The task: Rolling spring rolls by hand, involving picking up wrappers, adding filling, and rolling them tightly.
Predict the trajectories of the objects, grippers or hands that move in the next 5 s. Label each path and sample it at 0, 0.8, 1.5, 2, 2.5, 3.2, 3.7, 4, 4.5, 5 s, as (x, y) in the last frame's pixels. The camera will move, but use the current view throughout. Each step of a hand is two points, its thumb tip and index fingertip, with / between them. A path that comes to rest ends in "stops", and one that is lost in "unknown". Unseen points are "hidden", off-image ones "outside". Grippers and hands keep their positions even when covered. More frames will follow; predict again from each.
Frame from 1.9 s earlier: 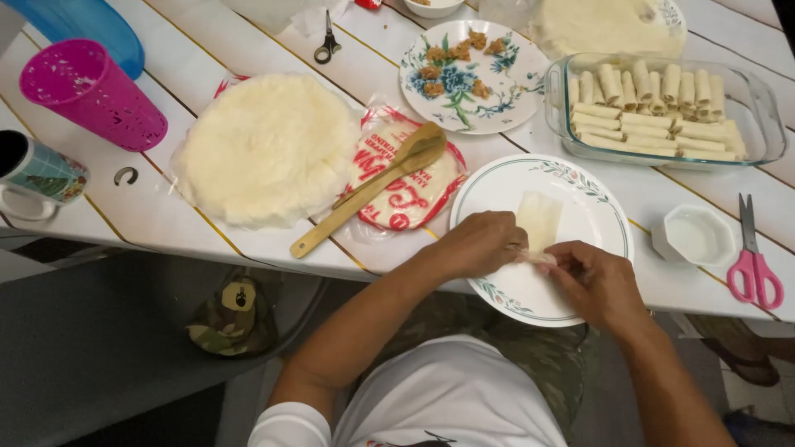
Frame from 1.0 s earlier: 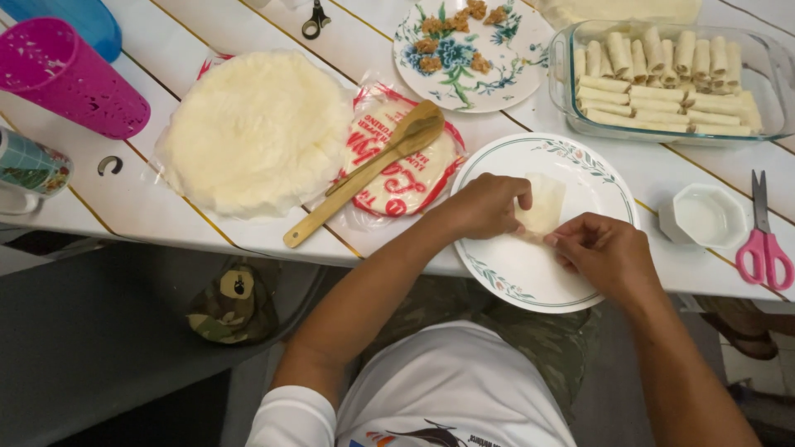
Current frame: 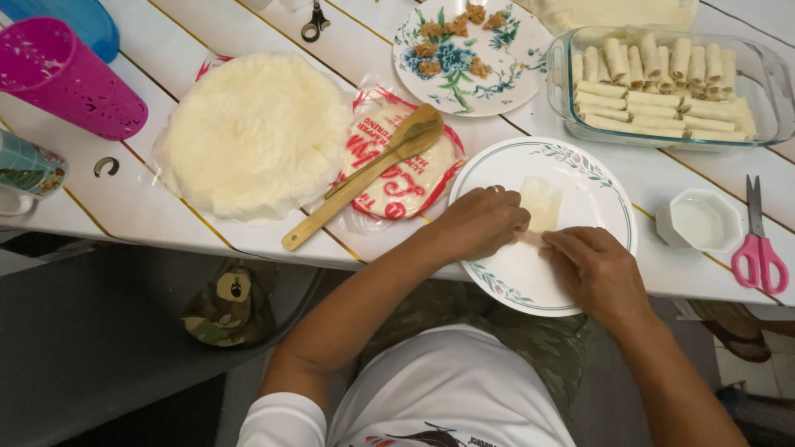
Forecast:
hand-rolled spring roll: (534, 228) (535, 223) (534, 219) (536, 218) (537, 217) (539, 216) (543, 215) (544, 213) (541, 208) (541, 206)
left hand: (510, 237)/(518, 229) (518, 224)/(518, 224) (504, 210)/(532, 216) (518, 224)/(525, 210) (519, 219)/(515, 217) (520, 219)/(522, 212) (520, 215)/(531, 210) (520, 212)/(528, 210) (524, 206)/(526, 208) (525, 204)/(525, 203)
right hand: (554, 248)/(546, 237) (556, 242)/(550, 232) (551, 238)/(551, 214) (556, 234)/(550, 224) (559, 233)/(554, 225) (556, 237)/(555, 218) (552, 238)/(556, 216) (555, 230)/(556, 212) (564, 221)/(557, 214) (557, 222)/(553, 206)

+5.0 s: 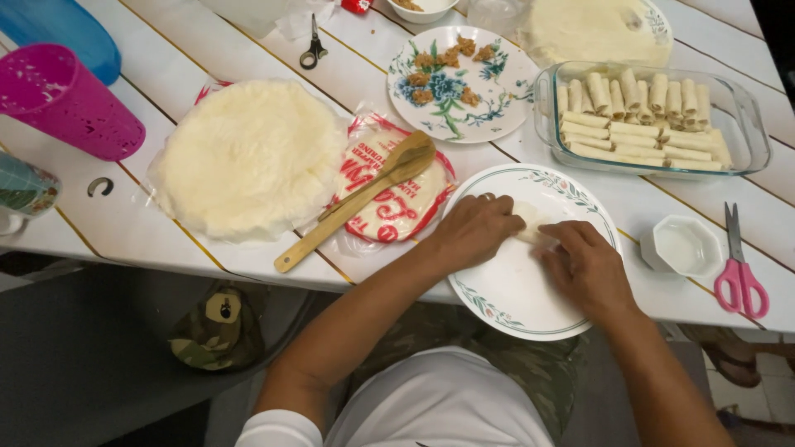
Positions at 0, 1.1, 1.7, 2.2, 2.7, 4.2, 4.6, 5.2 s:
hand-rolled spring roll: (530, 232) (531, 232) (530, 229) (531, 226) (529, 220) (531, 207) (531, 212) (532, 230)
left hand: (515, 230)/(515, 229) (513, 234)/(516, 229) (515, 229)/(512, 223) (514, 228)/(518, 219) (513, 220)/(514, 221) (525, 212)/(522, 207) (524, 213)/(524, 213) (516, 238)/(526, 226)
right hand: (546, 247)/(541, 232) (546, 244)/(545, 236) (549, 240)/(546, 231) (555, 235)/(546, 229) (547, 233)/(541, 228) (543, 214)/(540, 206) (535, 220)/(534, 207) (527, 233)/(522, 228)

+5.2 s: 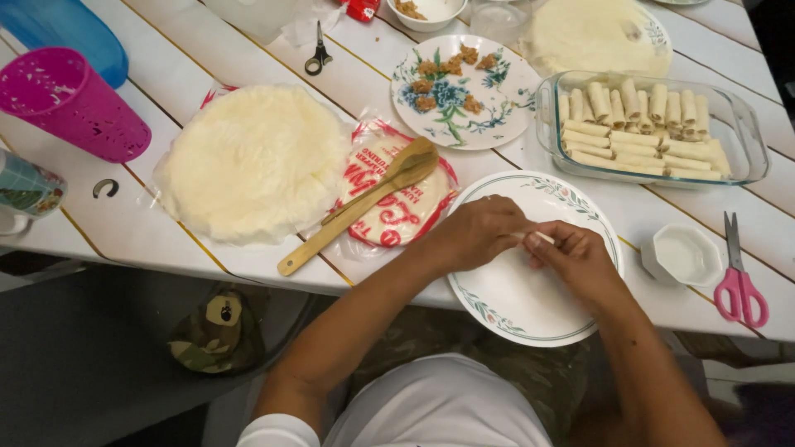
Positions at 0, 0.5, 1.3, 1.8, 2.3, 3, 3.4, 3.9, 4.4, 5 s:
hand-rolled spring roll: (535, 236) (516, 249) (506, 264) (504, 269) (507, 278) (504, 285) (499, 287) (497, 288) (501, 291) (653, 198)
left hand: (519, 244)/(530, 232) (511, 252)/(522, 237) (499, 268)/(507, 251) (496, 272)/(503, 255) (503, 291)/(511, 261) (498, 293)/(505, 272) (495, 295)/(499, 276) (492, 292)/(496, 277) (499, 296)/(498, 284) (483, 281)/(468, 235)
right hand: (530, 239)/(526, 234) (524, 257)/(527, 239) (506, 283)/(517, 256) (509, 299)/(522, 259) (515, 292)/(518, 277) (509, 301)/(516, 272) (507, 300)/(506, 284) (501, 301)/(506, 281) (505, 303)/(507, 285) (660, 214)/(657, 192)

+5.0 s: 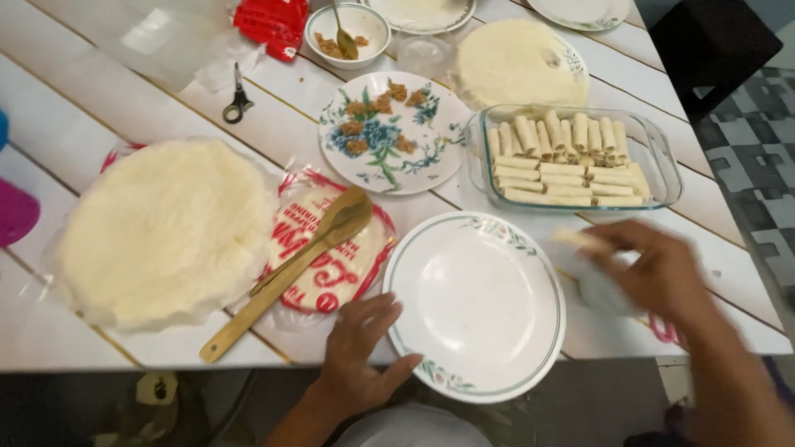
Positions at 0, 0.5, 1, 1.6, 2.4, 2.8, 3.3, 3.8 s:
hand-rolled spring roll: (579, 241) (630, 154) (610, 155) (604, 156) (598, 155) (600, 153) (598, 153) hidden
left hand: (418, 356)/(396, 310) (410, 332)/(385, 297) (370, 334)/(368, 348) (379, 352)/(370, 335) (365, 377)/(359, 356) (369, 362)/(366, 359) (374, 362)/(367, 348) (414, 346)/(391, 310)
right hand: (587, 258)/(583, 234) (632, 162)/(637, 164) (612, 159)/(616, 163) (605, 160)/(613, 165) (610, 157)/(626, 155) (618, 154)/(629, 152) (585, 149)/(624, 151) (598, 165)/(629, 167)

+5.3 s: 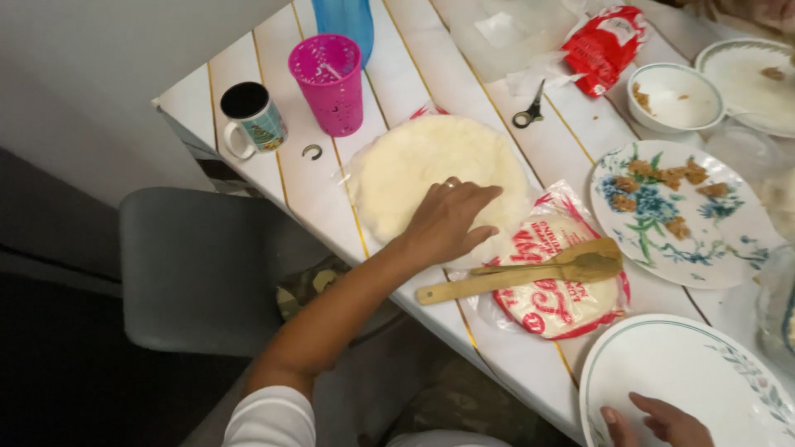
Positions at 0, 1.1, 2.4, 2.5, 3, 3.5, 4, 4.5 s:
left hand: (492, 230)/(498, 190) (475, 172)/(486, 156) (452, 148)/(450, 123) (452, 149)/(454, 129) (450, 167)/(460, 132) (446, 161)/(446, 127) (461, 150)/(467, 123) (467, 144)/(479, 125)
right hand: (607, 407)/(635, 395) (610, 419)/(640, 409) (608, 413)/(633, 401) (595, 402)/(616, 388) (495, 257)/(505, 236) (442, 205)/(455, 171) (451, 207)/(473, 183) (450, 210)/(476, 176)

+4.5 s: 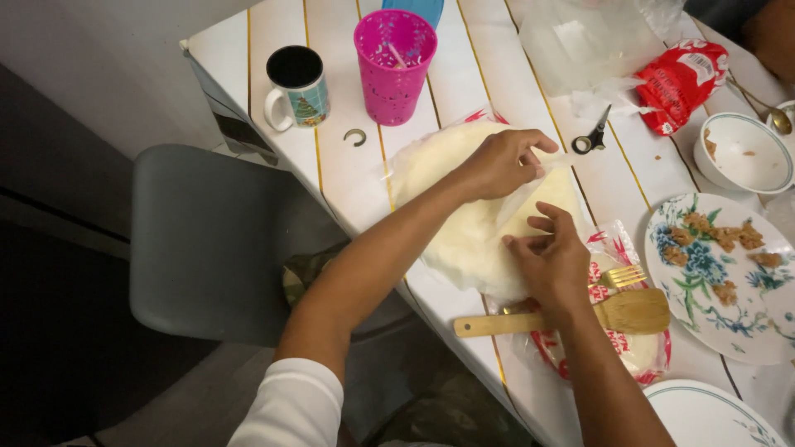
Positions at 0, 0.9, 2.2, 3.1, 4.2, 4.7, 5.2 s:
left hand: (536, 170)/(553, 151) (494, 176)/(503, 151) (496, 262)/(499, 204) (487, 243)/(500, 207) (468, 219)/(481, 198) (465, 212)/(474, 188) (462, 206)/(472, 181)
right hand: (509, 241)/(543, 208) (548, 219)/(560, 207) (558, 212)/(556, 198) (559, 218)/(555, 205) (538, 222)/(562, 220) (545, 227)/(580, 207) (550, 222)/(596, 189)

